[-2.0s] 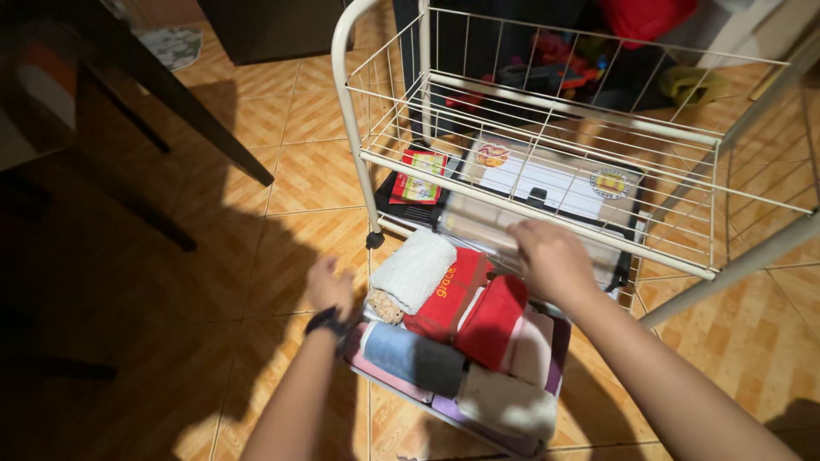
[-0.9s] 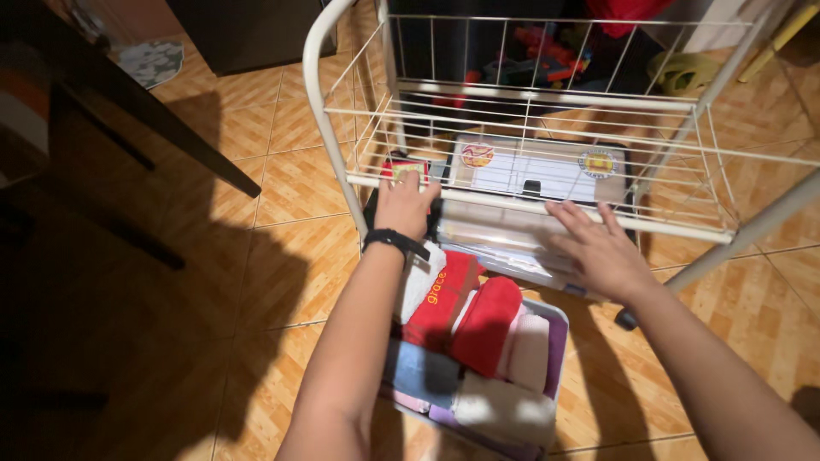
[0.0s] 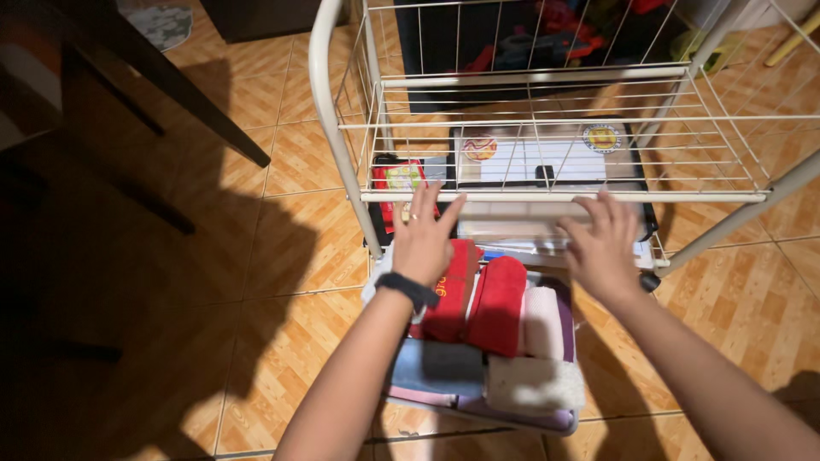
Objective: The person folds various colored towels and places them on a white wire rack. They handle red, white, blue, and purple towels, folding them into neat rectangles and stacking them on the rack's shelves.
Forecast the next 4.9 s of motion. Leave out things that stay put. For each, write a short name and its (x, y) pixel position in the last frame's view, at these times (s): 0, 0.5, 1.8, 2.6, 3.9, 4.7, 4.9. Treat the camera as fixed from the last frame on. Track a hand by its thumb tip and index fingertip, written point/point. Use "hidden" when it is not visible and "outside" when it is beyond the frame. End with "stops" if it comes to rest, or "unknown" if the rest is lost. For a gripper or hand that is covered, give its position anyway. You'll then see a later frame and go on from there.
plain red rolled towel: (497, 305) (498, 307) (410, 17) (393, 165) (380, 150) stops
white fluffy rolled towel: (382, 275) (382, 275) (382, 275) (382, 275) (415, 273) (477, 260) (480, 256)
left hand: (439, 237)/(464, 198) (488, 260)/(483, 242) (341, 78)/(287, 41) (341, 116)/(316, 77) (432, 294)/(385, 243) (485, 303)/(455, 218) (489, 301)/(451, 221)
right hand: (568, 249)/(562, 228) (491, 288)/(506, 247) (423, 25)/outside (361, 134)/(366, 120) (461, 290)/(450, 274) (482, 292)/(469, 249) (497, 290)/(493, 221)

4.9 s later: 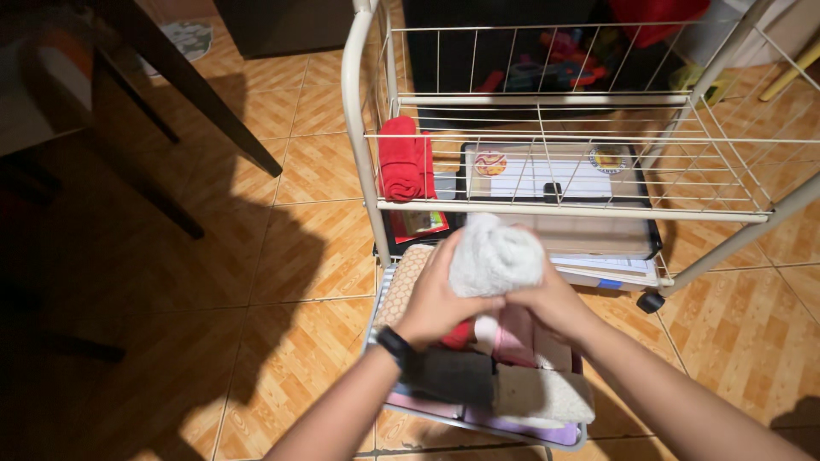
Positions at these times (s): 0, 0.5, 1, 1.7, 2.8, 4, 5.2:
white fluffy rolled towel: (496, 260) (495, 268) (501, 252) (534, 266) (485, 243) (447, 167) (447, 158)
left hand: (501, 306)/(466, 228) (509, 306)/(442, 217) (516, 299)/(474, 236) (557, 325)/(530, 252) (472, 212)/(452, 169) (404, 178)/(403, 130) (393, 187)/(409, 131)
right hand: (508, 297)/(506, 231) (507, 292)/(503, 244) (500, 264)/(536, 225) (562, 247)/(539, 222) (491, 282)/(502, 210) (432, 155)/(444, 136) (460, 102)/(462, 86)

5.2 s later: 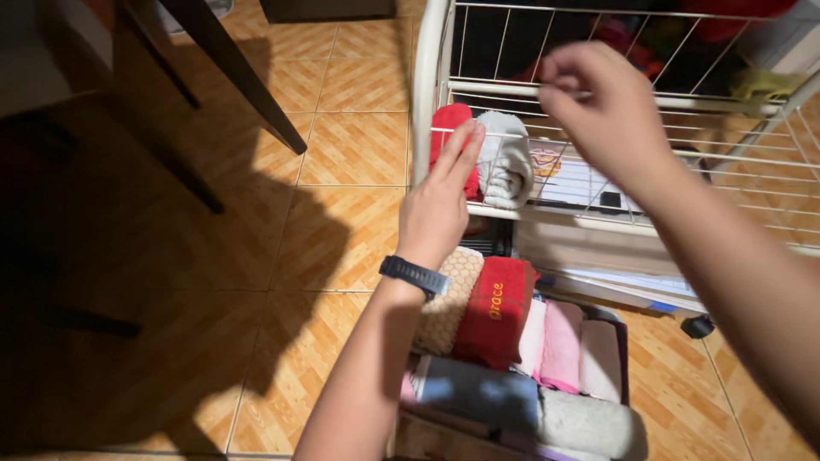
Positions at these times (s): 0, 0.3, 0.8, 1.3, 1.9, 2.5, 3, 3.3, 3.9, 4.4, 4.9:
beige honeycomb patterned towel: (448, 301) (448, 301) (459, 290) (447, 278) (527, 272) (716, 53) (510, 70) (498, 83) (503, 101) stops
left hand: (451, 188)/(480, 127) (473, 207)/(489, 171) (470, 307)/(440, 263) (447, 282)/(444, 260) (540, 288)/(497, 220) (494, 167)/(487, 105) (477, 172)/(481, 128) (477, 167)/(486, 125) (476, 164)/(484, 118) (477, 160)/(486, 121) (479, 180)/(485, 126)
right hand: (547, 97)/(551, 78) (570, 246)/(566, 238) (552, 323)/(541, 312) (551, 320)/(540, 309) (532, 324)/(547, 261) (696, 147)/(754, 39) (542, 95)/(539, 51) (516, 88)/(506, 58) (535, 85)/(512, 68) (540, 83)/(503, 70) (543, 175)/(534, 149)

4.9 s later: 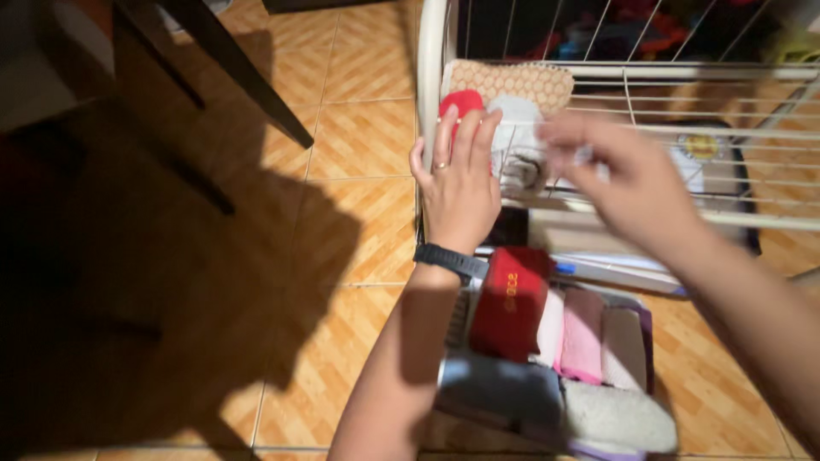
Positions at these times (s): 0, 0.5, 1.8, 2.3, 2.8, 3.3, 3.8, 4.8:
red towel embroidered 'grace': (510, 302) (524, 292) (578, 282) (569, 286) (605, 273) (600, 261) (631, 248) (602, 303)
left hand: (489, 173)/(495, 116) (528, 295)/(540, 251) (614, 313)/(602, 262) (576, 298)/(573, 263) (580, 272)/(544, 237) (607, 262)/(611, 219) (634, 174)/(631, 137) (595, 238)/(581, 215)
right hand: (556, 167)/(546, 140) (556, 358)/(539, 345) (655, 264)/(620, 237) (616, 298)/(592, 277) (656, 272)/(635, 245) (675, 278)/(691, 207) (737, 234)/outside (611, 323)/(614, 257)

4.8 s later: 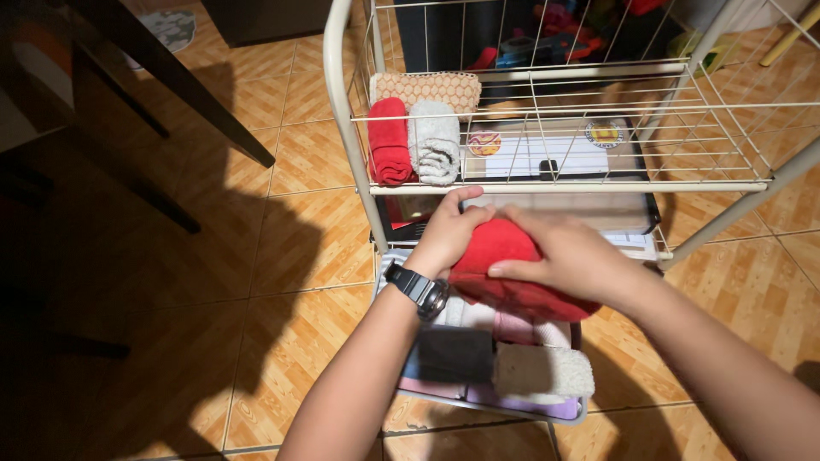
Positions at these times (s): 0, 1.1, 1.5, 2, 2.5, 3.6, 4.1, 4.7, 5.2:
red towel embroidered 'grace': (515, 269) (528, 255) (520, 249) (495, 238) (480, 241) (480, 232) (453, 224) (488, 216) (511, 219)
left hand: (490, 208)/(483, 193) (497, 255)/(479, 179) (500, 196)/(488, 159) (498, 209)/(490, 194) (493, 242)/(473, 202) (488, 231)/(493, 213) (531, 272)/(524, 237) (532, 257)/(471, 194) (573, 304)/(467, 213)
right hand: (497, 271)/(500, 220) (545, 237)/(518, 221) (547, 196)/(526, 206) (517, 220)/(491, 218) (500, 232)/(478, 226) (500, 244)/(503, 205) (492, 268)/(488, 209) (519, 265)/(513, 200) (507, 278)/(512, 241)

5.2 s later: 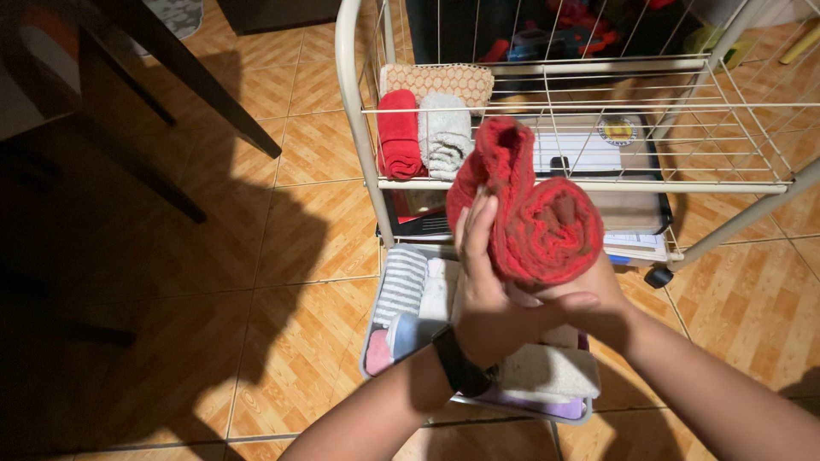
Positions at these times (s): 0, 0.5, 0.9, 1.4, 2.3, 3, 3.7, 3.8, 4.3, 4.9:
red towel embroidered 'grace': (528, 215) (543, 237) (507, 237) (469, 240) (446, 8) (437, 54) outside outside hidden hidden
left hand: (588, 303)/(482, 207) (589, 314)/(511, 179) (540, 261)/(499, 181) (449, 209)/(422, 171) (443, 131)/(421, 99) (446, 141)/(424, 106) (458, 167)/(431, 113) (461, 182)/(431, 128) (426, 226)/(427, 205) (475, 222)/(470, 207)
right hand: (518, 274)/(524, 236) (529, 267)/(514, 229) (530, 286)/(511, 210) (519, 273)/(493, 235) (491, 7)/outside (474, 49)/(477, 36) (531, 159)/(485, 148) (551, 176)/(506, 148) (513, 256)/(502, 209) (538, 290)/(536, 218)

